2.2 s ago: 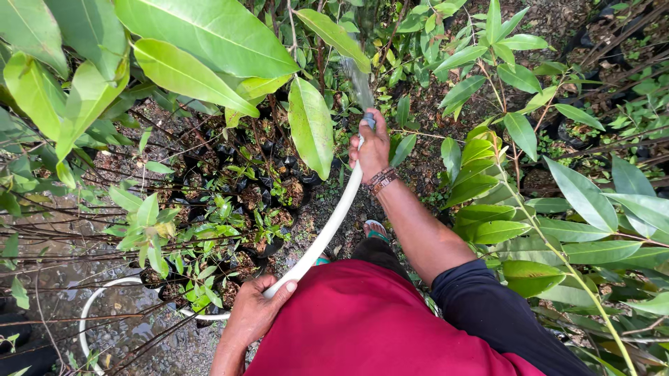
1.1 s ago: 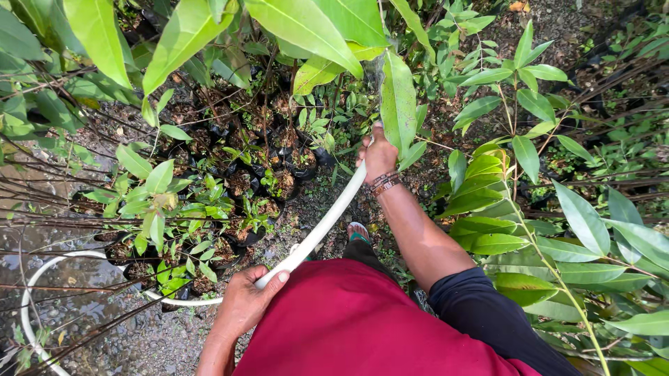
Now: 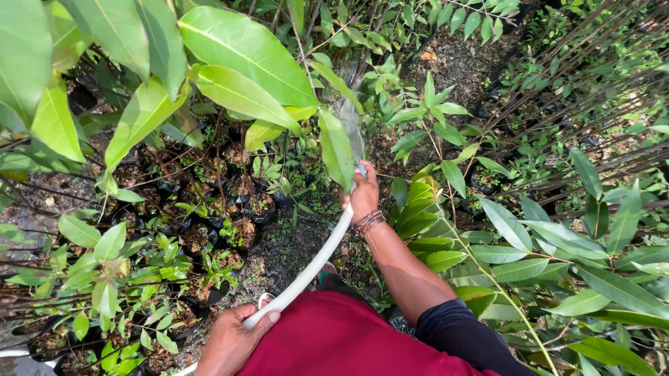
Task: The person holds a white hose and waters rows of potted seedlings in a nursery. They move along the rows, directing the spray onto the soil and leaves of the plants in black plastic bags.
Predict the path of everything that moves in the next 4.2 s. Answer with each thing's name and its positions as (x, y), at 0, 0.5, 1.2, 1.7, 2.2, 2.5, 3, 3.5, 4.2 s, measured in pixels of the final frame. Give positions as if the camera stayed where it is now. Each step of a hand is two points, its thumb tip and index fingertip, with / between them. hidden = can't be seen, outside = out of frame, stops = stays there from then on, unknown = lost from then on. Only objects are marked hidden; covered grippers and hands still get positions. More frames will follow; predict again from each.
white garden hose: (317, 264) (319, 263) (326, 260) (329, 259) (334, 261) (330, 266) (331, 268) (329, 273) (325, 284)
left hand: (275, 316)/(269, 315) (278, 316)/(271, 313) (282, 309)/(275, 313) (283, 309)/(278, 311) (287, 315)/(278, 320) (287, 316)/(278, 323) (287, 318)/(274, 330) (288, 324)/(273, 335) (283, 336)/(262, 354)
right hand: (357, 173)/(359, 162) (362, 172)/(367, 158) (366, 169)/(368, 158) (375, 173)/(378, 162) (378, 179)/(381, 169) (381, 175)/(385, 166) (376, 178)/(378, 171) (368, 183)/(367, 177) (344, 203)/(344, 197)

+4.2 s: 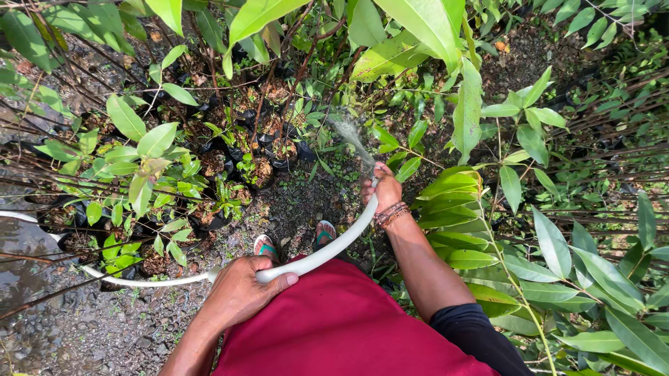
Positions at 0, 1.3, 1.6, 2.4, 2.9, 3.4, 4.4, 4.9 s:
white garden hose: (340, 243) (336, 224) (369, 207) (405, 202) (393, 192) (414, 142) (598, 125) (620, 112)
left hand: (293, 280)/(269, 290) (294, 270)/(277, 279) (324, 246)/(308, 252) (381, 204)/(358, 209) (393, 173)/(376, 162) (410, 122)/(401, 123) (662, 75)/(651, 65) outside
right hand: (378, 171)/(379, 164) (398, 130)/(388, 123) (426, 126)/(437, 117) (470, 179)/(482, 183) (450, 208)/(446, 209) (464, 171)/(461, 170) (575, 197)/(575, 199) (592, 193)/(587, 198)

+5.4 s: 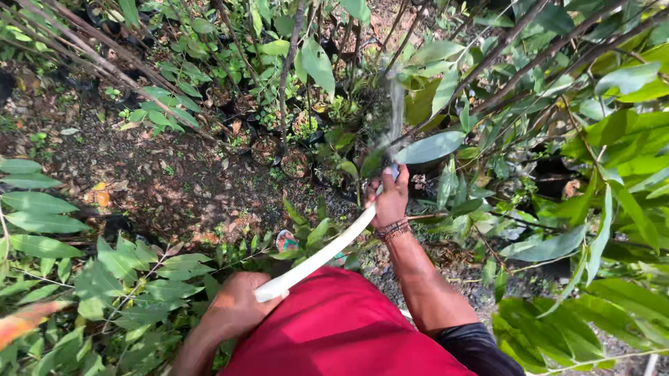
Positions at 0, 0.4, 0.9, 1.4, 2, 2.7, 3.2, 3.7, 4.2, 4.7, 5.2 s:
white garden hose: (328, 252) (337, 251) (354, 253) (354, 250) (355, 244) (360, 254) (359, 259) (363, 265) (361, 271) (359, 275) (342, 271)
left hand: (284, 296)/(272, 297) (303, 309)/(289, 308) (306, 301)/(291, 320) (314, 301)/(305, 317) (313, 295)/(307, 305) (321, 302)/(315, 309) (321, 305)/(316, 312) (329, 307)/(321, 312) (327, 311)/(320, 318) (326, 315)/(321, 319) (311, 316)/(308, 323)
right hand: (387, 170)/(393, 161) (393, 165)/(394, 165) (404, 176)/(408, 168) (401, 167)/(403, 163) (398, 164)/(401, 160) (398, 182)/(399, 172) (394, 188)/(392, 181) (393, 199)/(391, 194) (388, 211)/(385, 205) (377, 213)/(373, 208) (356, 201)/(356, 197)

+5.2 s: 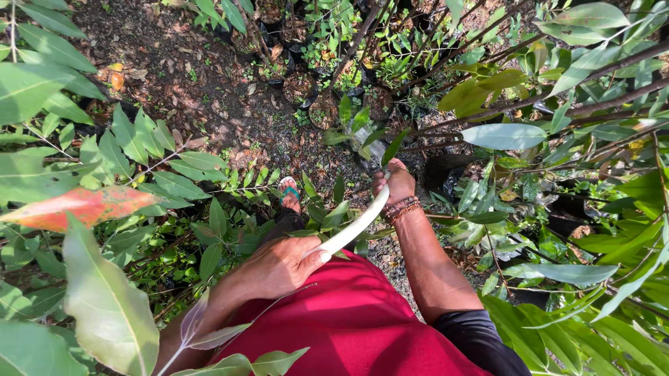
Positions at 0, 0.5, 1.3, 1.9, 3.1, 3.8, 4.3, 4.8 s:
white garden hose: (359, 225) (350, 215) (351, 212) (351, 207) (355, 202) (338, 190) (341, 196) (345, 198)
left hand: (325, 255)/(317, 262) (318, 252)/(308, 258) (315, 258)/(309, 257) (313, 256)/(314, 249) (312, 253)/(312, 250) (294, 243)/(291, 249) (299, 244)/(291, 251) (302, 247)/(295, 253)
right hand: (389, 163)/(390, 158) (371, 144)/(367, 140) (382, 132)/(380, 127) (391, 126)/(391, 118) (411, 113)/(416, 102) (393, 98)/(399, 90) (406, 112)/(411, 105) (402, 118)/(407, 112)

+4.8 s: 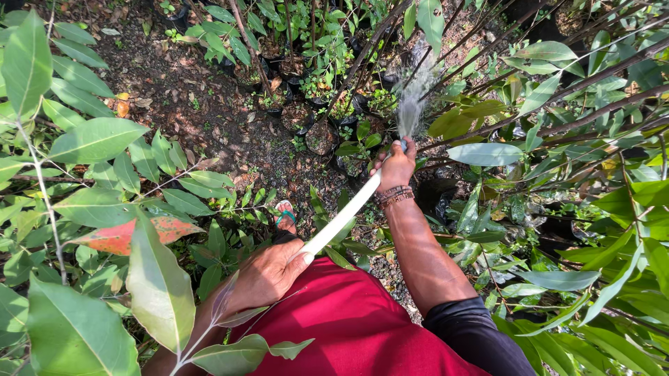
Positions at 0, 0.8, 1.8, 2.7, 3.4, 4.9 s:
left hand: (306, 257)/(298, 264) (307, 259)/(301, 265) (303, 257)/(296, 264) (311, 267)/(305, 268) (310, 271)/(311, 266) (303, 259)/(297, 253)
right hand: (396, 143)/(401, 137) (391, 151)/(394, 146) (397, 156)/(402, 154) (396, 140)/(398, 131) (384, 134)/(385, 125) (378, 109)/(377, 96)

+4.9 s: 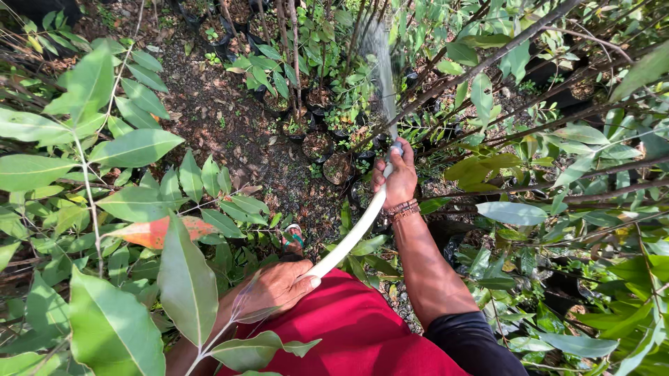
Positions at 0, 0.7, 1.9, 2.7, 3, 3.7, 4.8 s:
white garden hose: (358, 232) (393, 239) (397, 239) (405, 260) (403, 267) (402, 270) (384, 280)
left hand: (314, 282)/(308, 275) (367, 293)/(356, 294) (381, 286)/(361, 294) (404, 319)/(384, 329) (404, 325)/(385, 333) (408, 332)/(392, 336) (396, 343)/(382, 348)
right hand: (395, 151)/(395, 139) (414, 149)/(412, 140) (421, 144)/(414, 138) (409, 172)/(406, 163) (402, 182)/(400, 173) (400, 178)/(396, 171) (372, 200)/(369, 193)

